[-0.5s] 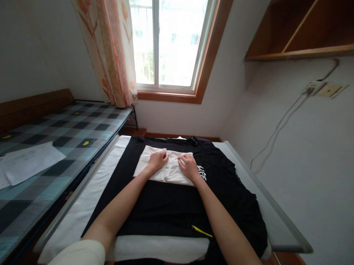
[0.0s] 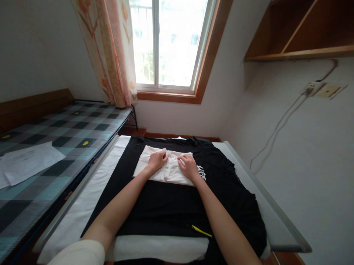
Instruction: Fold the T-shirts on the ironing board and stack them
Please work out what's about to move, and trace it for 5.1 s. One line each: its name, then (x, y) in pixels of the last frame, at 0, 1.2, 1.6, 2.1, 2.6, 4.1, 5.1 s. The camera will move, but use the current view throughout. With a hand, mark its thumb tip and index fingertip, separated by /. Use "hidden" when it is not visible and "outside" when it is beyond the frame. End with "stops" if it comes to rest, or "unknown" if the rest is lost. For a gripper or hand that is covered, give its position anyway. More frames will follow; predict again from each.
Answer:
left hand: (167, 156)/(164, 159) (167, 156)/(165, 159) (167, 156)/(165, 159) (167, 156)/(165, 159) (167, 156)/(165, 159) (156, 148)/(155, 147) (158, 151)/(157, 148)

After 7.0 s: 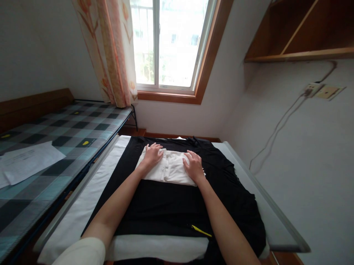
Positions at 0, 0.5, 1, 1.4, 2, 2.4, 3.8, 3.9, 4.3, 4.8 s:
left hand: (162, 151)/(163, 148) (168, 156)/(168, 151) (168, 156)/(168, 151) (168, 156)/(168, 151) (162, 150)/(163, 147) (164, 153)/(166, 152) (148, 148)/(143, 151) (148, 148)/(143, 151) (150, 150)/(145, 150) (155, 153)/(150, 150)
right hand: (184, 159)/(182, 154) (177, 163)/(176, 158) (177, 163)/(176, 158) (177, 163)/(176, 159) (186, 159)/(185, 154) (186, 159)/(184, 155) (188, 159)/(189, 163) (187, 160)/(189, 160) (188, 160)/(190, 159) (191, 159)/(192, 157)

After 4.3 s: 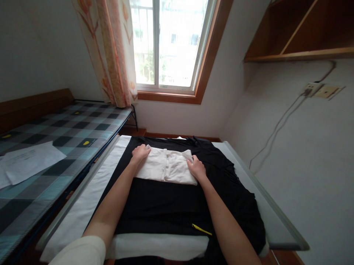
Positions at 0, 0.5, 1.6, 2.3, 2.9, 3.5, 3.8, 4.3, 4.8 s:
left hand: (150, 149)/(146, 150) (155, 153)/(150, 150) (169, 155)/(165, 144) (163, 155)/(162, 147) (169, 154)/(170, 151) stops
right hand: (188, 160)/(190, 159) (191, 158)/(192, 157) (174, 160)/(174, 153) (170, 168)/(171, 157) stops

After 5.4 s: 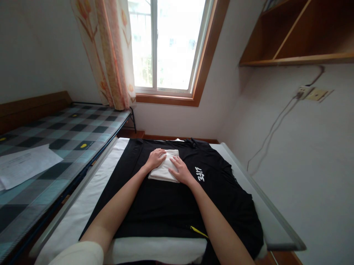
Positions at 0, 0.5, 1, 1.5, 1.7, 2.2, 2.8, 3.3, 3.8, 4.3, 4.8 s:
folded white T-shirt: (164, 166) (164, 166) (164, 166) (165, 165) (165, 165) (171, 159) (169, 161) stops
left hand: (165, 155)/(167, 154) (165, 155)/(167, 154) (165, 155)/(167, 153) (159, 151)/(155, 152) (160, 152)/(159, 149) (158, 149)/(157, 140) (156, 151)/(158, 149) (166, 156)/(168, 153) (159, 153)/(160, 150) (168, 159)/(170, 155) (160, 153)/(158, 149)
right hand: (169, 169)/(169, 159) (169, 169)/(169, 158) (169, 169)/(169, 159) (179, 162)/(179, 166) (177, 161)/(178, 166) (183, 158)/(186, 152) (183, 164)/(181, 159) (169, 169)/(170, 159) (170, 169)/(170, 159) (170, 169)/(170, 159) (180, 161)/(180, 157)

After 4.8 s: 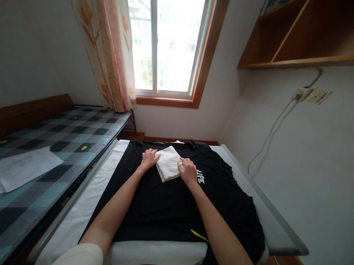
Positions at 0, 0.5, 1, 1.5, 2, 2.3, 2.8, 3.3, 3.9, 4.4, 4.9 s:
left hand: (160, 155)/(158, 151) (158, 152)/(158, 149) (168, 157)/(169, 154) (169, 161)/(173, 157) stops
right hand: (179, 163)/(180, 159) (184, 161)/(183, 160) (177, 165)/(179, 157) (173, 168)/(175, 159) (173, 168)/(175, 159) unknown

